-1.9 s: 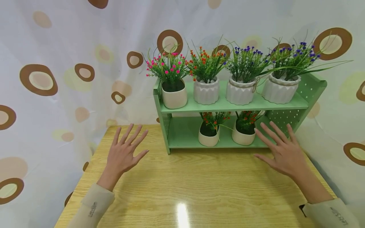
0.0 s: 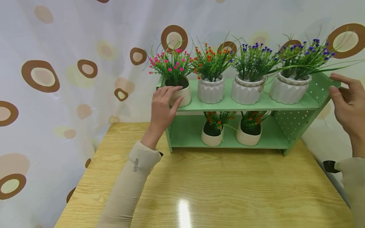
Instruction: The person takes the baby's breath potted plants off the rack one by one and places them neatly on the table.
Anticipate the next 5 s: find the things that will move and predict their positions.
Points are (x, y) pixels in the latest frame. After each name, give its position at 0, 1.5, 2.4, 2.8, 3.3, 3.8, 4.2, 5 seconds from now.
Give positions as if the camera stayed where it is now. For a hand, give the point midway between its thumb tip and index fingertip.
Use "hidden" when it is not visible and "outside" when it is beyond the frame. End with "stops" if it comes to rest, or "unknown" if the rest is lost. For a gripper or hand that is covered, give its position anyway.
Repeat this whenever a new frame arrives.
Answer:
pink flowers in smooth cream pot: (176, 83) (177, 87) (173, 102) (170, 111) (166, 130) (152, 133) (141, 129) (140, 124)
left hand: (187, 93) (188, 98) (184, 116) (181, 126) (177, 143) (164, 146) (154, 139) (153, 132)

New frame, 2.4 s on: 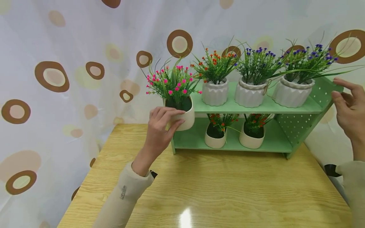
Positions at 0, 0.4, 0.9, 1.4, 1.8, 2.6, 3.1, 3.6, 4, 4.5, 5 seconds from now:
pink flowers in smooth cream pot: (178, 103) (175, 112) (171, 131) (157, 134) (146, 129) (144, 125) (149, 126) (155, 129) (157, 131) (158, 132) (158, 134)
left hand: (188, 117) (186, 127) (182, 144) (168, 146) (159, 140) (157, 133) (162, 133) (166, 135) (168, 137) (167, 139) (166, 140)

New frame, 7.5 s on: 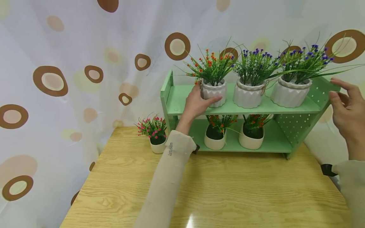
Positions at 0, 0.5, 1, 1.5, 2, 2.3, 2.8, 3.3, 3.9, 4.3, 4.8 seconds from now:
orange flowers in ribbed white pot: (213, 84) (213, 84) (210, 86) (204, 98) (187, 114) (171, 122) (137, 121) (126, 122) (124, 128) (124, 131) (125, 134)
left hand: (213, 88) (213, 88) (210, 90) (206, 105) (191, 124) (177, 128) (147, 124) (136, 125) (135, 130) (134, 134) (135, 137)

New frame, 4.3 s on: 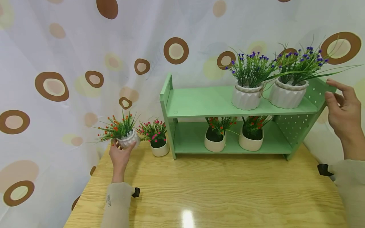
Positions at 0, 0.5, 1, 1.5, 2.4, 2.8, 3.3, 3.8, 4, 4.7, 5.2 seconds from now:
orange flowers in ribbed white pot: (124, 135) (126, 138) (127, 140) (131, 141) (131, 142) stops
left hand: (135, 137) (135, 140) (135, 143) (137, 143) (136, 145) (135, 147) (135, 147) (127, 138) (125, 128) (181, 104) (232, 97)

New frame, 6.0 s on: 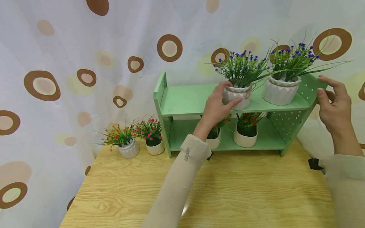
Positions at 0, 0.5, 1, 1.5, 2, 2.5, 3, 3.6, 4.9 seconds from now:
purple flowers in white pot with twine: (238, 86) (235, 87) (223, 86) (208, 87) (195, 98) (183, 114) (165, 131) (145, 143) (148, 155)
left hand: (240, 93) (235, 95) (223, 94) (208, 95) (195, 107) (184, 125) (167, 142) (149, 152) (152, 161)

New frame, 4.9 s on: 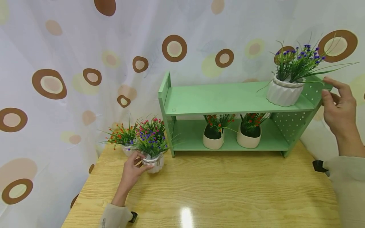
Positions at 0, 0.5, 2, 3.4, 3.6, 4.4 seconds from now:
left hand: (155, 160) (156, 162) (151, 153) (277, 82) (285, 86) (280, 92)

